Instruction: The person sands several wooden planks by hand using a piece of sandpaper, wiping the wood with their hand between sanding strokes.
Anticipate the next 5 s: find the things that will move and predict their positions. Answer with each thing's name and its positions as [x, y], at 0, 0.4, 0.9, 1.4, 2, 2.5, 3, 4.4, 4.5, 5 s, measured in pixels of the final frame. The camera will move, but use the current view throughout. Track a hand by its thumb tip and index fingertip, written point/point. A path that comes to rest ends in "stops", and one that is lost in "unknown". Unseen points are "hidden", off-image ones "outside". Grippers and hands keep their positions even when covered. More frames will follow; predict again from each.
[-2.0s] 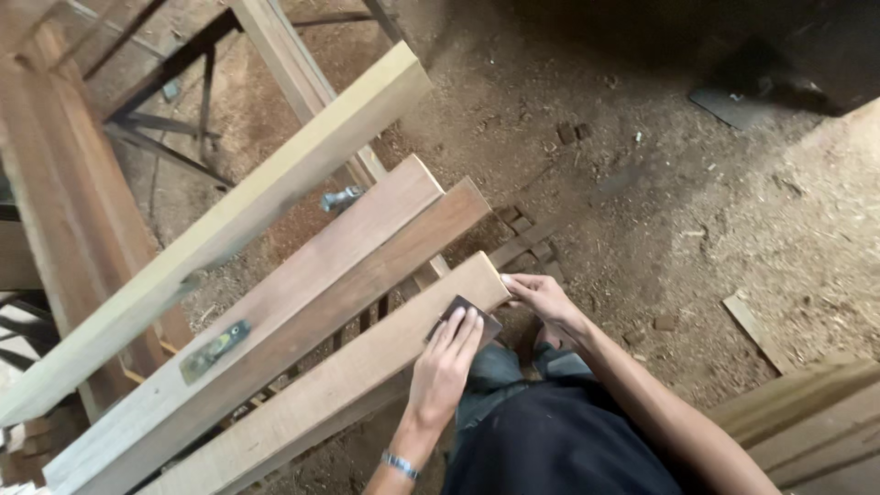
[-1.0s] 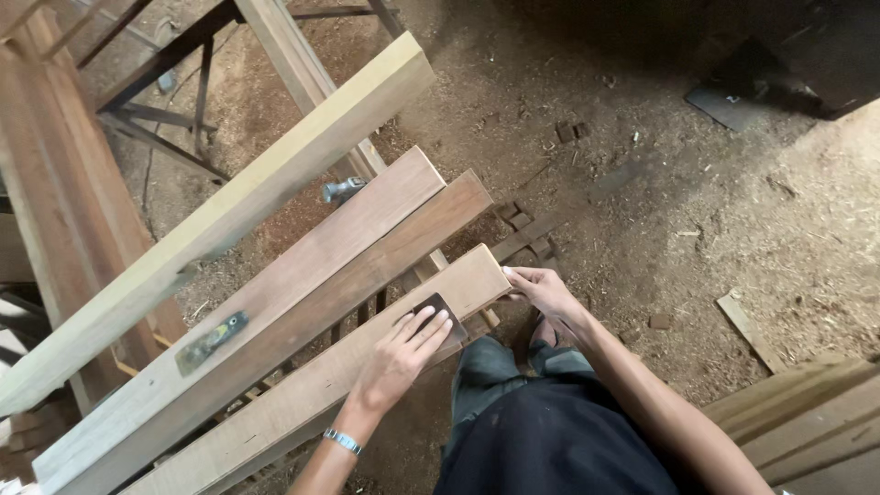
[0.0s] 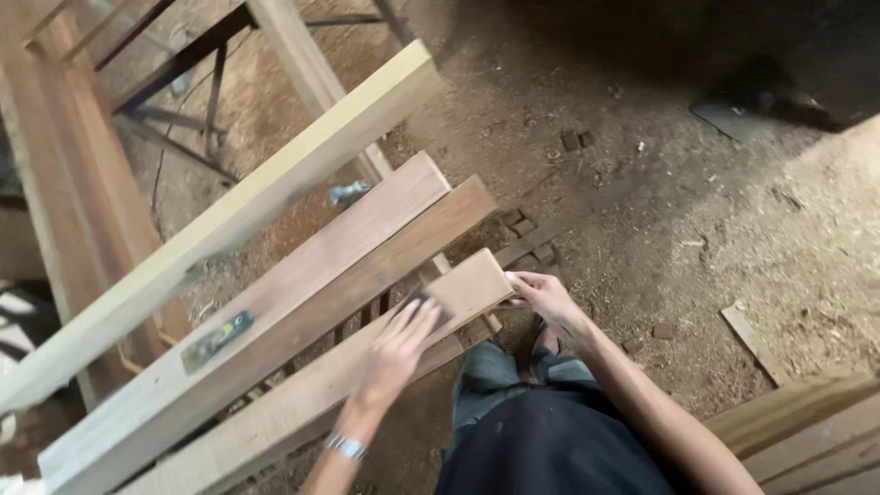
dark folded sandpaper: [419, 312] [491, 283] [500, 280] [475, 246] [495, 272] [483, 276] [434, 294] [531, 311] [524, 310] [556, 304]
left hand: [415, 336]/[434, 306] [487, 323]/[509, 286] [487, 310]/[511, 281] [482, 276]/[488, 244] [492, 309]/[502, 276] [478, 303]/[491, 273] [446, 312]/[442, 288] [528, 318]/[531, 314] [513, 306]/[528, 297] [524, 302]/[543, 292]
right hand: [510, 277]/[498, 276] [511, 279]/[500, 280] [516, 275]/[504, 274] [504, 269]/[492, 269] [516, 270]/[503, 269] [517, 274]/[505, 275] [516, 273]/[505, 275] [553, 257]/[524, 265] [566, 257]/[532, 264] [559, 285]/[533, 280]

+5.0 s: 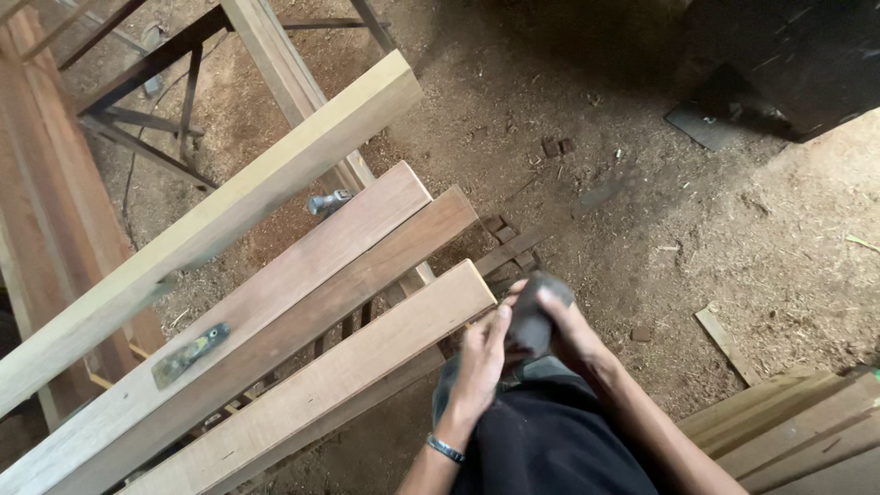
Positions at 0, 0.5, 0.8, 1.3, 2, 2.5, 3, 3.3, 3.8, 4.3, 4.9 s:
dark folded sandpaper: [538, 311] [599, 290] [594, 291] [592, 294] [588, 301] [552, 300] [500, 306] [494, 297] [484, 300] [515, 299] [522, 288]
left hand: [506, 309]/[525, 300] [486, 338]/[465, 296] [484, 343]/[466, 301] [479, 354]/[462, 314] [459, 365]/[446, 328] [463, 333]/[440, 290] [446, 323]/[420, 274] [440, 326]/[414, 276] [438, 325]/[413, 276] stops
right hand: [540, 292]/[515, 287] [608, 267]/[590, 269] [603, 266]/[586, 270] [594, 269]/[584, 275] [585, 274]/[573, 281] [549, 284]/[539, 282] [492, 302]/[511, 308] [494, 301]/[510, 301] [478, 298]/[503, 297] [505, 300]/[523, 285] [513, 298]/[521, 287]

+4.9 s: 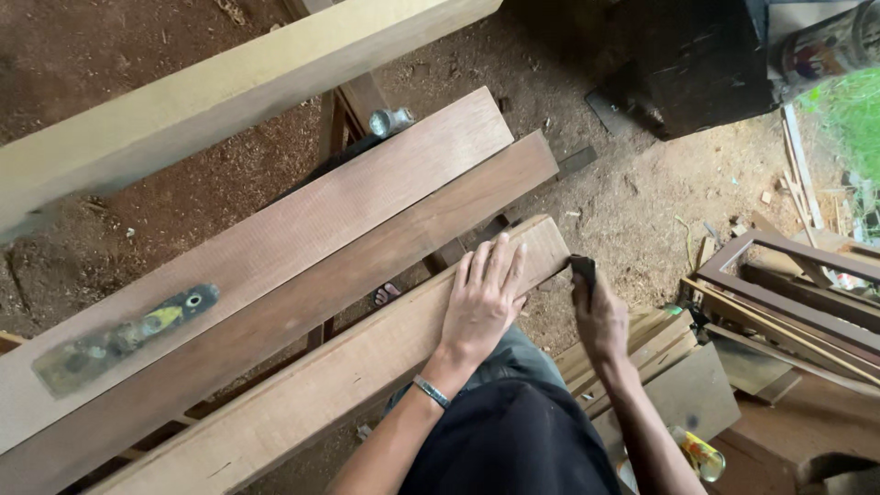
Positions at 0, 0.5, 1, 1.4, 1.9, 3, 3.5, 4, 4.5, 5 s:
dark folded sandpaper: [583, 276] [604, 282] [561, 282] [566, 276] [584, 284] [540, 362] [571, 315] [451, 340] [481, 299] [392, 347]
left hand: [519, 304]/[519, 246] [519, 306]/[516, 245] [518, 305]/[517, 249] [517, 305]/[520, 249] [511, 294]/[523, 248] [539, 391]/[544, 367] [573, 349]/[578, 305] [478, 344]/[449, 321] [501, 318]/[475, 285] [415, 350]/[381, 320]
right hand: [575, 285]/[574, 276] [594, 287]/[594, 294] [557, 279]/[567, 284] [564, 281]/[575, 289] [572, 291]/[575, 291] [547, 366]/[531, 357] [591, 329]/[574, 326] [538, 261]/[524, 252] [500, 246]/[474, 225] [487, 253]/[477, 227]

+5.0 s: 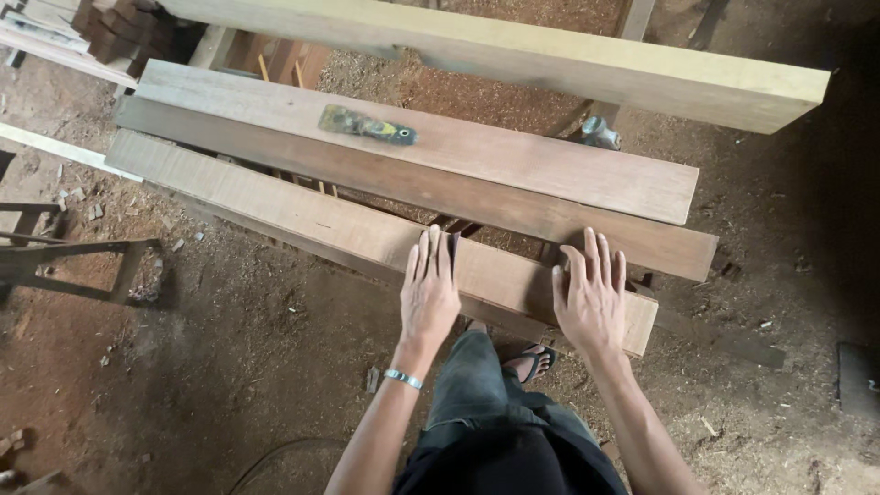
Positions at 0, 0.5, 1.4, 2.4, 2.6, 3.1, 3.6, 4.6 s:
dark folded sandpaper: [440, 254] [426, 253] [470, 271] [381, 235] [457, 263] [443, 263] [432, 247] [443, 263]
left hand: [451, 274]/[448, 231] [428, 265]/[443, 230] [471, 292]/[489, 264] [397, 252]/[393, 222] [468, 289]/[481, 268] [453, 286]/[457, 258] [443, 264]/[436, 244] [443, 283]/[439, 264]
right hand: [560, 269]/[571, 246] [566, 268]/[573, 246] [560, 266]/[567, 248] [551, 270]/[559, 257] [553, 268]/[559, 257] [554, 270]/[558, 259] [555, 269]/[560, 258] [558, 261]/[563, 252]

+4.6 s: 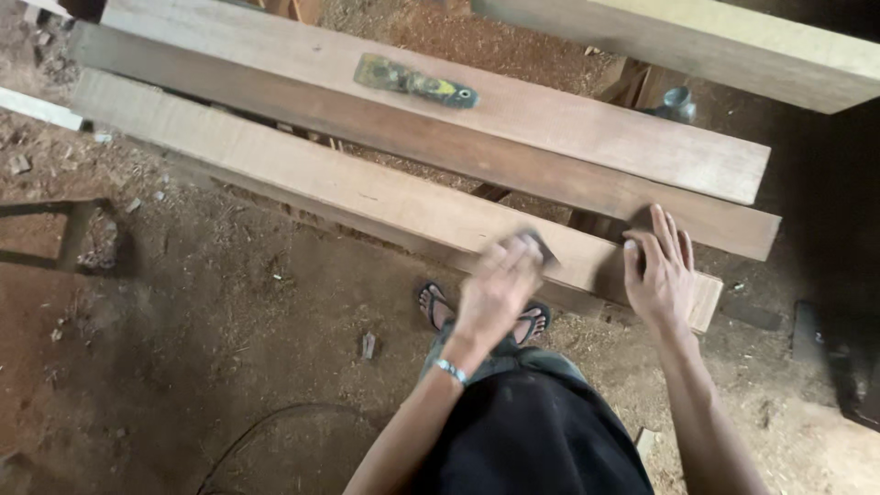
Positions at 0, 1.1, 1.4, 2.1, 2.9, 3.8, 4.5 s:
dark folded sandpaper: [531, 252] [493, 251] [499, 258] [498, 256] [453, 224] [434, 203] [549, 269]
left hand: [527, 272]/[530, 253] [506, 279]/[504, 256] [511, 300]/[507, 247] [501, 289]/[522, 254] [458, 240]/[463, 218] [459, 216]/[450, 201] [544, 277]/[553, 251]

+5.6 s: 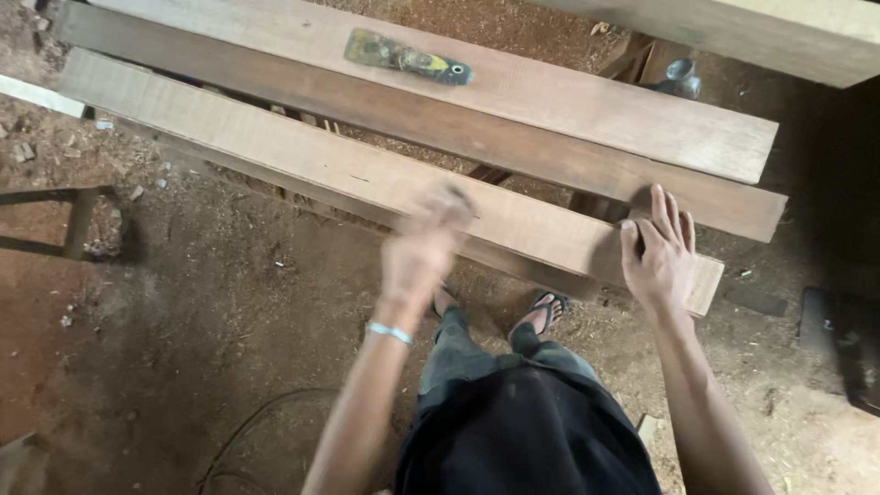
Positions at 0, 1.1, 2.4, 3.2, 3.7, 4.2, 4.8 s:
dark folded sandpaper: [452, 210] [377, 190] [578, 260] [394, 181] [343, 164] [321, 140] [333, 157]
left hand: [448, 229]/[450, 210] [397, 193]/[394, 173] [565, 272]/[577, 245] [414, 193]/[412, 176] [368, 181]/[371, 154] [338, 162]/[340, 146] [358, 197]/[338, 154]
right hand: [629, 225]/[634, 225] [630, 235]/[634, 236] [632, 233]/[636, 231] [634, 230]/[638, 226] [632, 229]/[631, 218] [539, 195]/[551, 173] [532, 188]/[553, 161]

